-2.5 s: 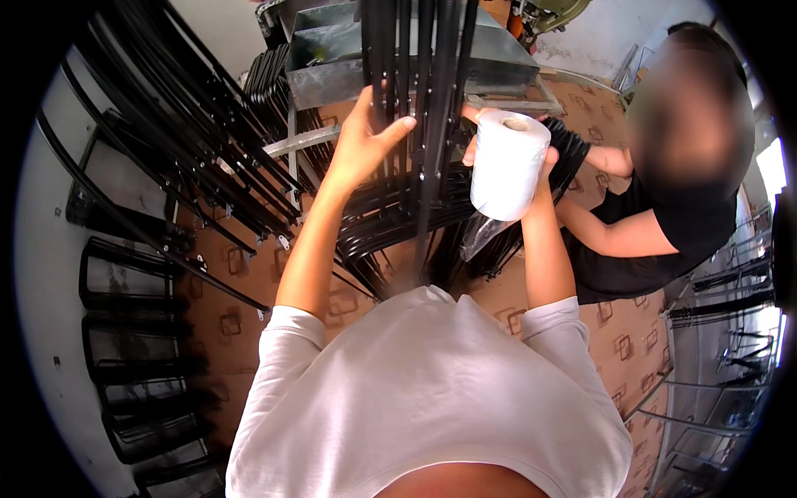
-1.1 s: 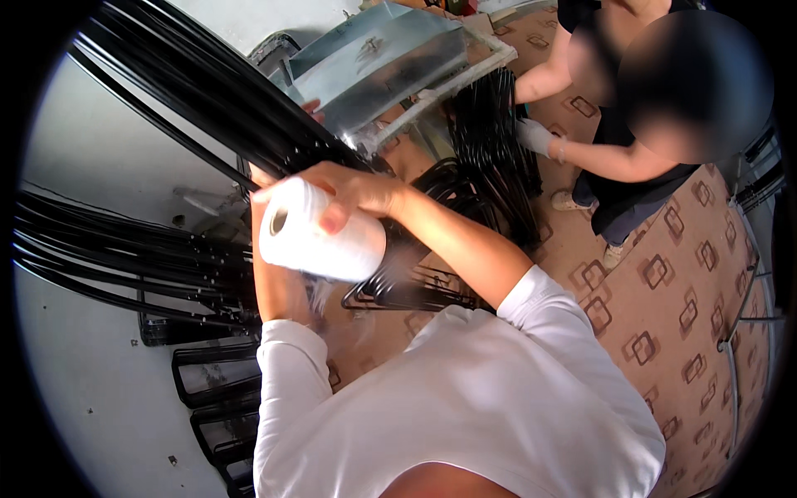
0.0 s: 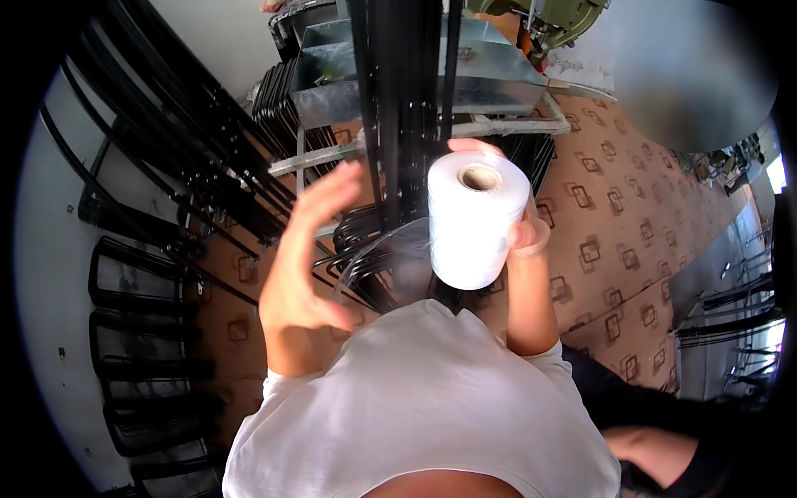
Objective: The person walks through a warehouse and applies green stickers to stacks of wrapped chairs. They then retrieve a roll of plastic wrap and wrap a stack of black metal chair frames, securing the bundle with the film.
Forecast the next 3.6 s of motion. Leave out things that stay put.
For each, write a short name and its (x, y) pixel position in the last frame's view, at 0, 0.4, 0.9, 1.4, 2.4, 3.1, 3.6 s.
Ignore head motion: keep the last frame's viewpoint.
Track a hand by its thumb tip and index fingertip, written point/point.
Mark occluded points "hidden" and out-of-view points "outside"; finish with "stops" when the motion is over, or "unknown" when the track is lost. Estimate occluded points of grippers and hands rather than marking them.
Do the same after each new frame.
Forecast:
roll of plastic wrap: (474, 220) (457, 242) (447, 260) (556, 369) (555, 368) (526, 141) (470, 77)
bundle of black metal frames: (401, 106) (401, 106) (401, 106) (401, 106) (401, 106) (401, 106) (398, 47)
left hand: (348, 300)/(352, 177) (323, 185)/(332, 179) (290, 182)/(298, 180) (433, 240)/(427, 231) (456, 263)/(464, 251) (261, 141)/(267, 150) (342, 40)/(351, 33)
right hand: (512, 236)/(454, 145) (501, 252)/(447, 167) (486, 282)/(446, 203) (559, 394)/(569, 315) (567, 410)/(566, 320) (512, 139)/(555, 88) (455, 60)/(480, 37)

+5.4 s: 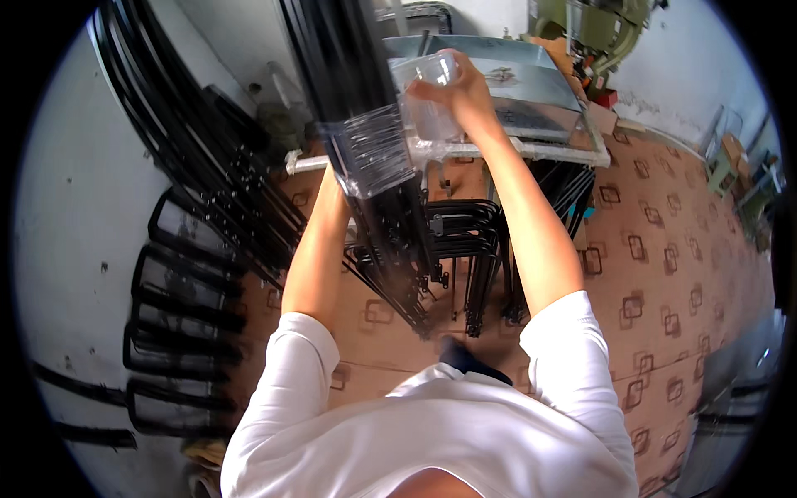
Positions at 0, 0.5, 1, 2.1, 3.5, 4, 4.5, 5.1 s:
roll of plastic wrap: (430, 97) (389, 90) (355, 86) (356, 89) (381, 193) (402, 170) (386, 164) (398, 157)
bundle of black metal frames: (365, 143) (411, 137) (430, 131) (413, 129) (388, 99) (371, 91) (366, 75) (368, 75)
left hand: (372, 109)/(391, 110) (394, 116)/(402, 120) (411, 117)/(415, 119) (341, 106)/(366, 100) (368, 249)/(362, 163) (418, 213)/(374, 153) (338, 65)/(353, 44) (363, 70)/(367, 55)
right hand: (411, 86)/(440, 57) (389, 56)/(401, 32) (403, 67)/(409, 47) (410, 30)/outside (406, 122)/(396, 93) (389, 175)/(447, 128) (367, 189)/(422, 115) (373, 178)/(419, 101)

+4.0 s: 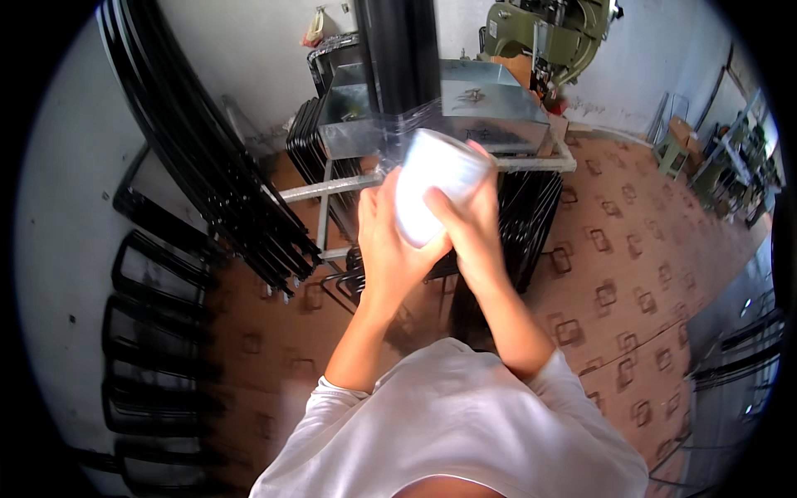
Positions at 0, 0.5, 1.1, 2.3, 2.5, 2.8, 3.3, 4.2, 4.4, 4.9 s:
roll of plastic wrap: (436, 184) (426, 178) (441, 170) (398, 93) (379, 120) (344, 170) (351, 144) (339, 186) (401, 244) (486, 169)
bundle of black metal frames: (406, 106) (390, 91) (403, 90) (402, 128) (401, 134) (397, 139) (436, 144) (398, 133) (385, 141) (382, 136)
left hand: (451, 225)/(403, 169) (375, 77)/(363, 62) (409, 84)/(385, 72) (387, 91)/(388, 68) (382, 101)/(376, 74) (392, 110)/(371, 67) (362, 160)/(323, 142) (365, 223)/(325, 172) (411, 279)/(368, 206) (496, 207)/(444, 150)
right hand: (437, 187)/(471, 144) (415, 203)/(449, 131) (428, 189)/(447, 118) (383, 111)/(374, 80) (368, 110)/(351, 86) (383, 102)/(352, 94) (437, 103)/(432, 78) (428, 116)/(400, 97) (414, 121)/(399, 108) (448, 145)/(478, 63)

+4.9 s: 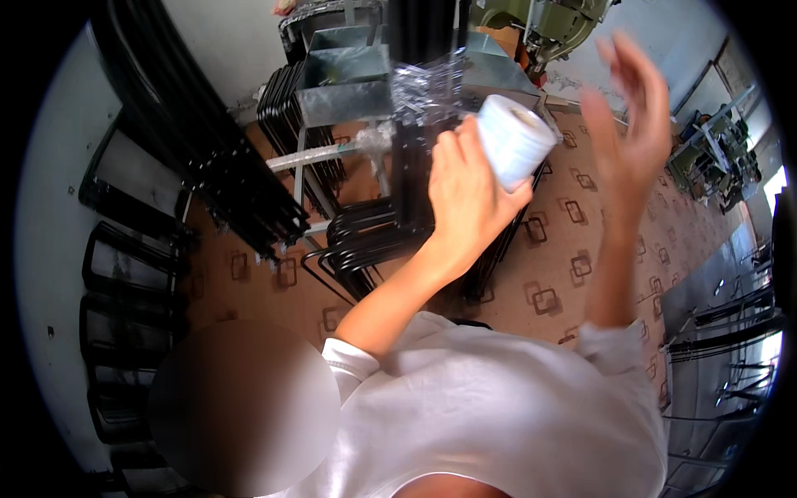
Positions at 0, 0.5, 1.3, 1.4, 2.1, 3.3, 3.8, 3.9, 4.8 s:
roll of plastic wrap: (513, 141) (491, 176) (340, 125) (337, 132) (410, 249) (407, 124) (356, 155) (363, 153) (420, 277)
bundle of black metal frames: (426, 93) (426, 88) (395, 130) (395, 130) (395, 130) (398, 127) (429, 136) stops
left hand: (518, 181)/(472, 117) (432, 78)/(377, 49) (353, 141)/(301, 122) (352, 154)/(305, 137) (430, 284)/(390, 234) (449, 138)/(384, 96) (390, 174)/(360, 157) (388, 173)/(364, 155) (408, 312)/(397, 241)
right hand: (507, 113)/(541, 35) (494, 174)/(495, 126) (380, 115)/(355, 102) (386, 120)/(361, 107) (412, 292)/(430, 207) (400, 143)/(386, 113) (408, 142)/(379, 134) (412, 141)/(386, 137) (410, 320)/(435, 240)

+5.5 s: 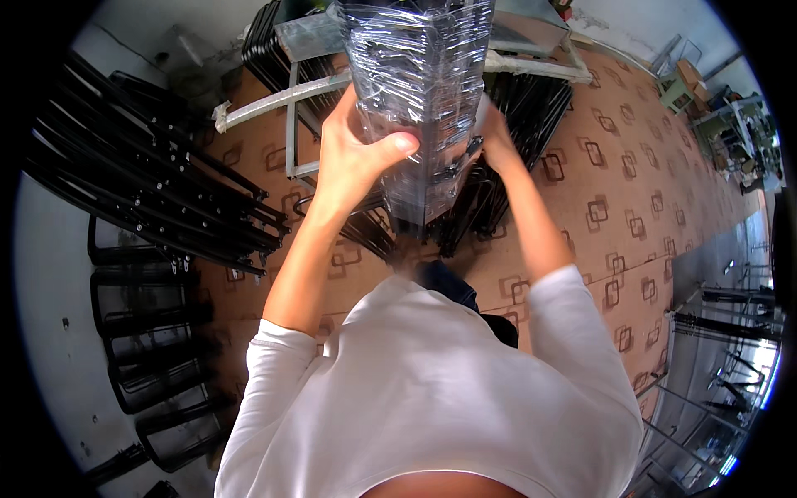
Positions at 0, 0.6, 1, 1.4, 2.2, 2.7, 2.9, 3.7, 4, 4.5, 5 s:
roll of plastic wrap: (479, 115) (362, 139) (322, 200) (398, 274) (509, 209) (460, 193) (436, 187) (360, 168) (352, 179) (392, 281) (424, 301)
bundle of black metal frames: (417, 87) (453, 82) (442, 73) (487, 73) (474, 73) (449, 76) (451, 72) (460, 62) (459, 75) (478, 79) (444, 127)
left hand: (420, 137)/(395, 86) (374, 174)/(341, 140) (320, 224)/(321, 180) (394, 310)/(380, 240) (443, 204)/(400, 120) (418, 222)/(385, 132) unknown
right hand: (454, 129)/(458, 98) (397, 136)/(374, 126) (401, 135)/(380, 145) (456, 260)/(464, 212) (497, 225)/(515, 185) (463, 180)/(455, 143) (471, 178)/(458, 147) (410, 166)/(382, 148) (394, 169)/(365, 160) (459, 213)/(444, 208) (419, 335)/(426, 268)

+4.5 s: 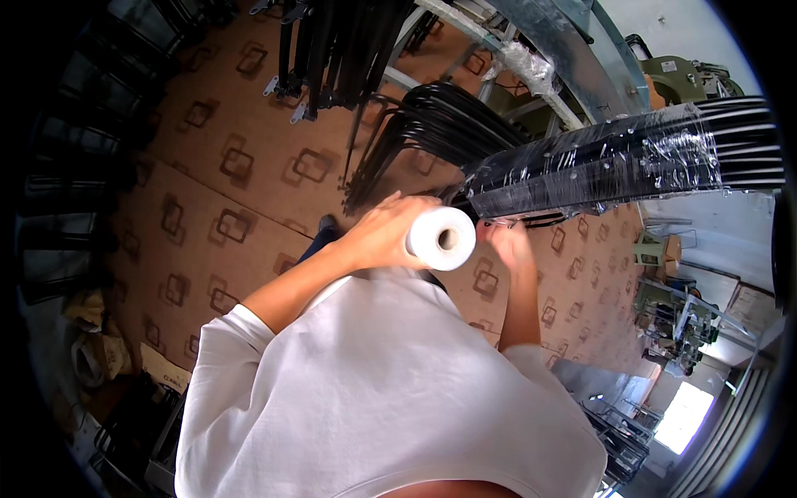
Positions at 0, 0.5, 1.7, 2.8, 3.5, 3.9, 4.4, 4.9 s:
roll of plastic wrap: (438, 238) (459, 276) hidden hidden (409, 201) (452, 259) (454, 274) (587, 240)
bundle of black metal frames: (616, 162) (591, 173) (564, 160) (522, 135) (568, 153) (591, 178) (593, 130) (534, 97)
left hand: (426, 261)/(439, 202) (428, 277)/(464, 228) (498, 220)/(476, 167) (461, 186)/(453, 156) (391, 202)/(403, 168) (430, 271)/(435, 219) (420, 250)/(447, 214) (490, 152)/(485, 150)
right hand: (500, 218)/(487, 204) (435, 303)/(476, 247) (481, 180)/(466, 152) (495, 178)/(480, 160) (544, 163)/(525, 152) (479, 280)/(497, 250) (445, 315)/(473, 253) (563, 257)/(600, 230)

